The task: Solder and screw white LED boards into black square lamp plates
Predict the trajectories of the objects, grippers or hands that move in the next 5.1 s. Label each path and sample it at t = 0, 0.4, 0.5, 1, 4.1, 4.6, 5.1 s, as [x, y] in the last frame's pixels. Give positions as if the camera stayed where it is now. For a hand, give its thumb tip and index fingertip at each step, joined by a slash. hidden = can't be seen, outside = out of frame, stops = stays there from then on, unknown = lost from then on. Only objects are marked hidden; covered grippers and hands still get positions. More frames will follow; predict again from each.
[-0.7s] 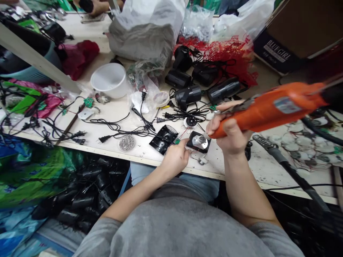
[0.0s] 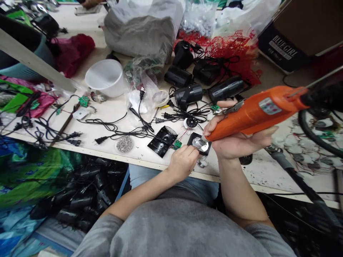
orange electric screwdriver: [255, 114] [251, 114] [250, 114] [269, 124] hidden hidden [259, 115]
left hand: [201, 155]/[197, 158] [201, 153]/[198, 155] [201, 152]/[197, 156] [201, 153]/[197, 157] [205, 170]/[205, 170] [205, 164]/[203, 166] [192, 145]/[197, 135]
right hand: [270, 132]/[221, 106] [259, 130]/[218, 106] [265, 136]/[218, 110] [304, 147]/[227, 114] unknown

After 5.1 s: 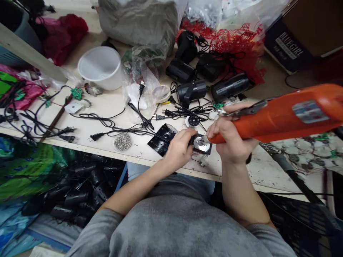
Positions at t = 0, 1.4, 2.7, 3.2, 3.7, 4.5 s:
orange electric screwdriver: [279, 119] [301, 142] hidden hidden [257, 192] [261, 186]
left hand: [193, 144]/[200, 134] [199, 147]/[209, 132] [103, 133]/[99, 130] [135, 154]/[134, 154] [135, 152]/[141, 152] [138, 151]/[139, 151]
right hand: [224, 122]/[229, 112] [237, 133]/[245, 128] unknown

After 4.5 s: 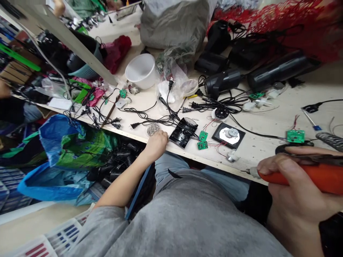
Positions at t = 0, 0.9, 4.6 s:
orange electric screwdriver: [311, 173] hidden outside
left hand: [165, 139]/[165, 139] [217, 150]/[216, 159] [233, 138]/[236, 129]
right hand: [273, 159]/[285, 158] outside [276, 104]/[278, 104]

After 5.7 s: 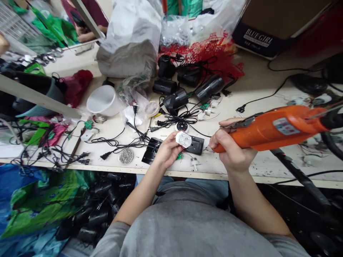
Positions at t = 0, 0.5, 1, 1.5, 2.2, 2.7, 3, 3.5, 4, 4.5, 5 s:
orange electric screwdriver: [268, 130] [251, 125] [250, 112] [287, 105] stops
black soldering iron: [297, 171] [297, 171] [297, 171] [297, 171] [297, 171] [256, 168] [235, 166] [206, 164] [204, 161] [204, 160] [206, 161]
left hand: [183, 140]/[182, 132] [183, 145]/[186, 135] [184, 146]/[187, 136] [182, 150]/[183, 146] [186, 161]/[190, 156] [192, 155]/[187, 151] [195, 158]/[187, 151] [190, 155]/[187, 151] [188, 154]/[190, 155] [187, 152]/[188, 154] [190, 153]/[190, 150]
right hand: [217, 130]/[223, 124] [213, 122]/[222, 120] [221, 124]/[243, 111] [192, 148]/[191, 137] [234, 153]/[241, 153] unknown

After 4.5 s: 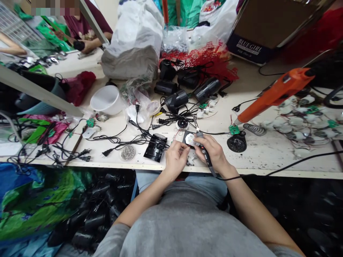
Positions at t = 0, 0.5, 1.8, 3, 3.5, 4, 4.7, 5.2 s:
black soldering iron: [205, 151] [207, 152] [243, 175] [237, 172] [332, 180] [295, 163] [285, 163] [285, 163]
small motor wired to a green board: [191, 159] [191, 159] [191, 159] [191, 159] [191, 159] [191, 159] [193, 170] hidden
left hand: [188, 147]/[188, 149] [190, 148]/[190, 146] [192, 150]/[192, 152] [192, 151]/[192, 153] [192, 155]/[191, 147] [179, 154]/[180, 149] [177, 153]/[177, 148] [183, 155]/[187, 151]
right hand: [198, 145]/[192, 141] [198, 146]/[193, 142] [216, 159]/[212, 156] [211, 157]/[207, 155] [298, 153]/[296, 148] [256, 148]/[258, 141] [190, 171]/[189, 167] unknown

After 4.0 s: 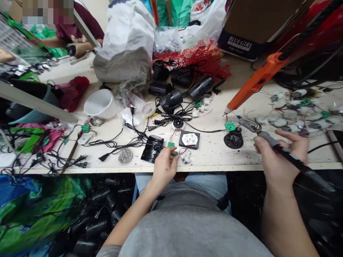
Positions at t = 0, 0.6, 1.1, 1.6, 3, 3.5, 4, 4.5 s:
black soldering iron: [289, 157] [281, 159] stops
small motor wired to a green board: [186, 158] [192, 170] hidden hidden hidden hidden hidden hidden
left hand: [176, 155]/[177, 149] [174, 154]/[174, 149] [181, 155]/[184, 151] [180, 147]/[176, 146] [181, 148]/[180, 147] [182, 148]/[180, 148] [188, 152]/[195, 150] [185, 154]/[190, 152]
right hand: [252, 143]/[253, 136] [187, 171]/[187, 167] unknown

